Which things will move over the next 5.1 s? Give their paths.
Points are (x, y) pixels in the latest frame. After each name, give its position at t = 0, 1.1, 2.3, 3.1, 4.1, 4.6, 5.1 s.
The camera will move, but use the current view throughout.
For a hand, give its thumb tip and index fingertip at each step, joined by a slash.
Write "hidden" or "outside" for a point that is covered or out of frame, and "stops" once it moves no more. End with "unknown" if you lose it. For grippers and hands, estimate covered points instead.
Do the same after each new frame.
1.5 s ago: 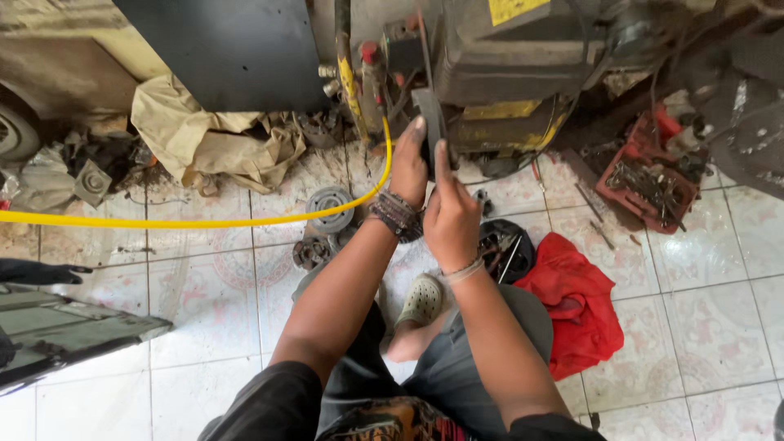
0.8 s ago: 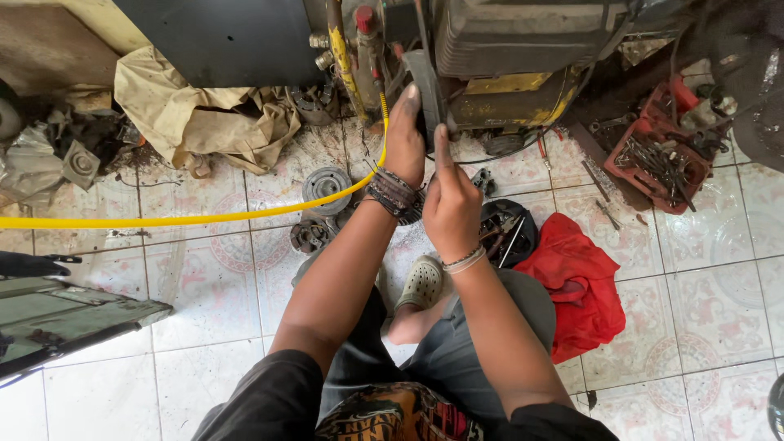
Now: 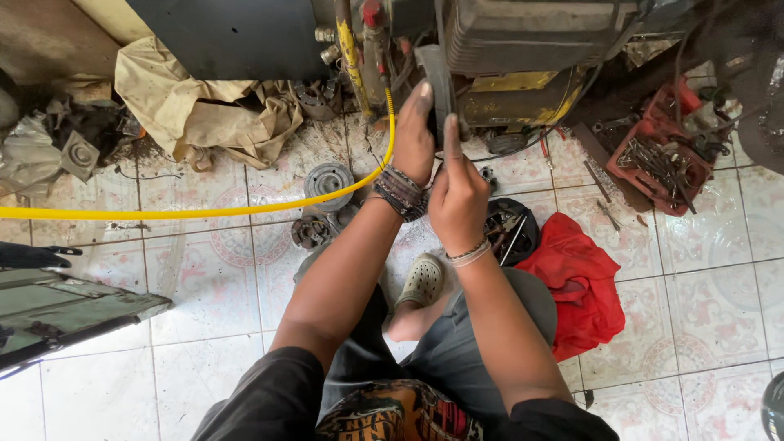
curved gray brake shoe: (439, 81) (443, 98) (437, 84) (430, 79) (441, 81) (438, 77) (428, 74)
right hand: (457, 167)/(453, 121) (453, 176)/(451, 136) (454, 174)/(450, 132) (451, 177)/(446, 134) (455, 170)/(456, 129) (456, 169)/(456, 129) (449, 183)/(447, 148)

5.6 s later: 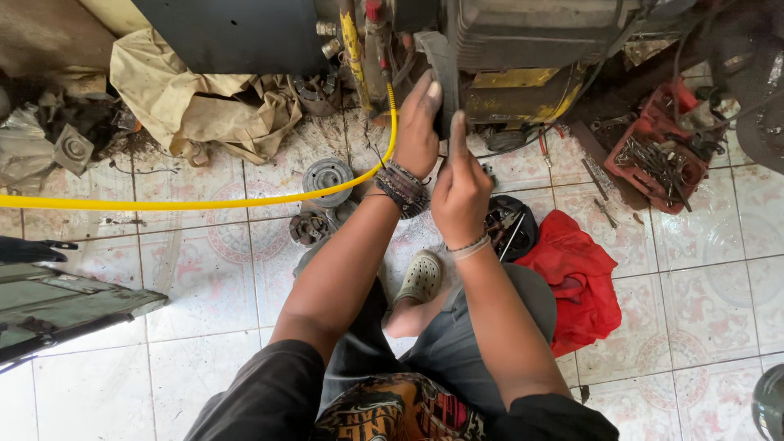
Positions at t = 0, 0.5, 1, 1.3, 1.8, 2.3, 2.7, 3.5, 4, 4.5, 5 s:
hacksaw blade: (453, 47) (466, 41) (446, 54) (460, 42) (444, 52) (443, 49) (454, 46) (452, 46) (451, 14) (440, 35) (453, 18)
left hand: (436, 93)/(451, 71) (450, 95)/(472, 90) (433, 91)/(430, 59) (443, 94)/(451, 71) (431, 91)/(428, 59) (437, 94)/(432, 60) (437, 87)/(440, 63) (436, 90)/(449, 68) (439, 96)/(441, 70) (426, 95)/(428, 72) (438, 104)/(438, 83)

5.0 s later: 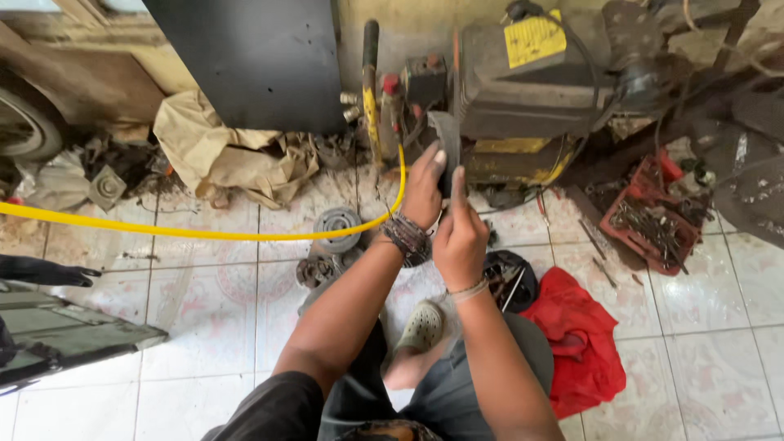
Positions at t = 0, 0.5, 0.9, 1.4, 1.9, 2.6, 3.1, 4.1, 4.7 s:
hacksaw blade: (457, 98) (449, 119) (456, 111) (443, 122) (452, 119) (440, 115) (450, 121) (445, 130) (464, 125)
left hand: (443, 165)/(444, 147) (441, 153)/(441, 130) (444, 159)/(459, 139) (428, 156)/(434, 134) (440, 156)/(455, 141) (429, 152)/(432, 129) (443, 158)/(437, 133) (434, 157)/(439, 129) (451, 165)/(467, 161)
right hand: (460, 214)/(459, 174) (457, 218)/(455, 181) (462, 216)/(460, 181) (455, 232)/(454, 198) (459, 222)/(460, 187) (455, 232)/(450, 198) (458, 222)/(458, 188) (456, 224)/(454, 192) (466, 212)/(469, 179)

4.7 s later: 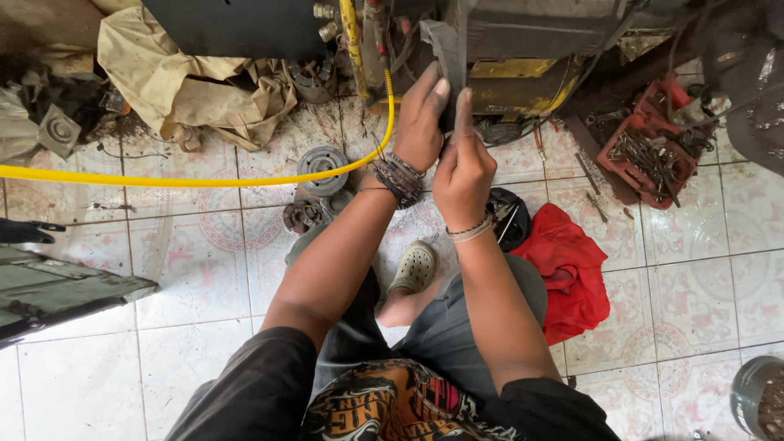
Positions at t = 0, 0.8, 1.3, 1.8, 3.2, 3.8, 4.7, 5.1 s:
curved gray brake shoe: (450, 59) (450, 59) (446, 64) (432, 56) (458, 65) (442, 60) (459, 67) (458, 68)
hacksaw blade: (463, 37) (462, 34) (456, 23) (439, 33) (469, 25) (451, 34) (471, 29) (477, 18)
left hand: (447, 89)/(465, 84) (446, 88)/(461, 64) (437, 87)/(448, 60) (431, 75)/(445, 43) (454, 96)/(473, 87) (439, 88)/(459, 67) (457, 103)/(469, 99) (455, 97)/(475, 72)
right hand: (464, 146)/(468, 106) (465, 147)/(468, 105) (463, 150)/(461, 108) (453, 162)/(451, 126) (470, 147)/(474, 108) (459, 159)/(462, 122) (471, 146)/(476, 106) (473, 142)/(477, 101)

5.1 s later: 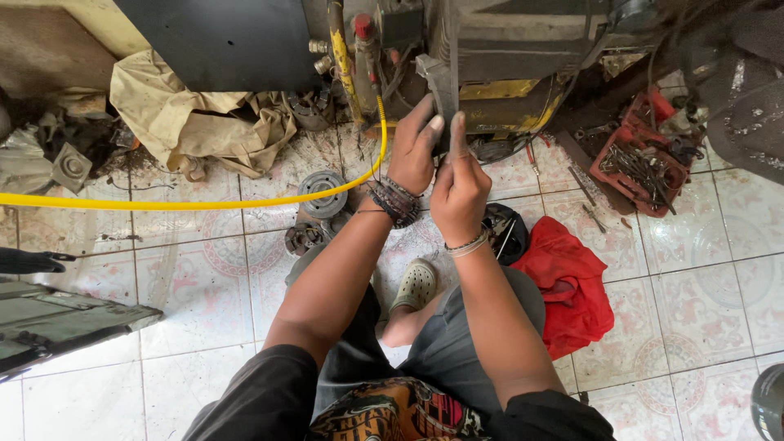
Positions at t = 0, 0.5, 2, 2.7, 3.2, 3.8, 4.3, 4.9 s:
curved gray brake shoe: (442, 93) (427, 88) (424, 91) (440, 107) (414, 87) (399, 77) (385, 67) (376, 71)
hacksaw blade: (454, 49) (434, 63) (511, 89) (488, 111) outside (422, 33) (373, 22) (355, 18)
left hand: (440, 119)/(458, 96) (424, 112)/(440, 85) (418, 105)/(425, 88) (441, 130)/(452, 103) (407, 73)/(412, 65) (375, 60)/(386, 46) (372, 79)/(373, 42) (357, 61)/(386, 49)
right hand: (459, 160)/(460, 122) (449, 178)/(445, 144) (492, 161)/(534, 129) (481, 181)/(479, 147) (480, 98)/(488, 60) (448, 133)/(447, 88) (419, 147)/(407, 104) (422, 151)/(405, 111)

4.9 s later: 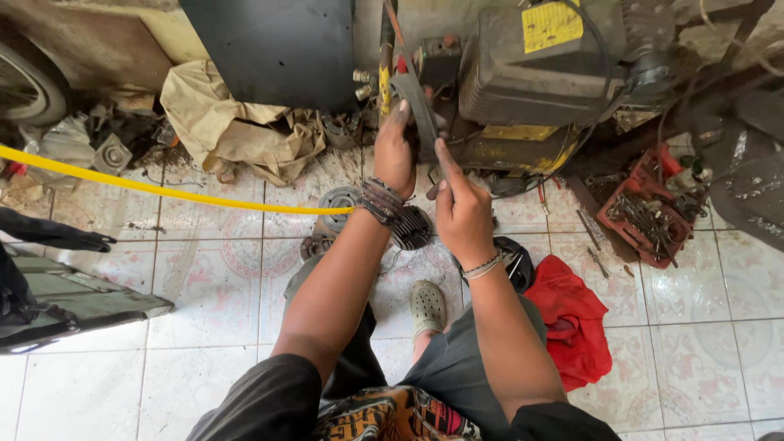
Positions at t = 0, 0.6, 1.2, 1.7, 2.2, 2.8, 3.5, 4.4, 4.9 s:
curved gray brake shoe: (420, 113) (433, 106) (422, 100) (426, 97) (444, 108) (433, 99) (431, 104) (420, 102) (433, 101)
hacksaw blade: (412, 70) (434, 68) (422, 70) (424, 70) (447, 54) (434, 57) (430, 68) (416, 71) (430, 62)
left hand: (406, 103)/(431, 95) (425, 112)/(431, 97) (408, 101)/(434, 112) (424, 106)/(433, 90) (441, 122)/(441, 106) (422, 113)/(429, 98) (425, 120)/(437, 100) (408, 110)/(432, 90) (436, 121)/(444, 93)
right hand: (454, 187)/(443, 151) (458, 173)/(451, 129) (451, 188)/(442, 148) (455, 181)/(445, 139) (466, 175)/(463, 131) (461, 180)/(452, 143) (457, 179)/(448, 140) (450, 188)/(437, 153) (455, 175)/(447, 137)

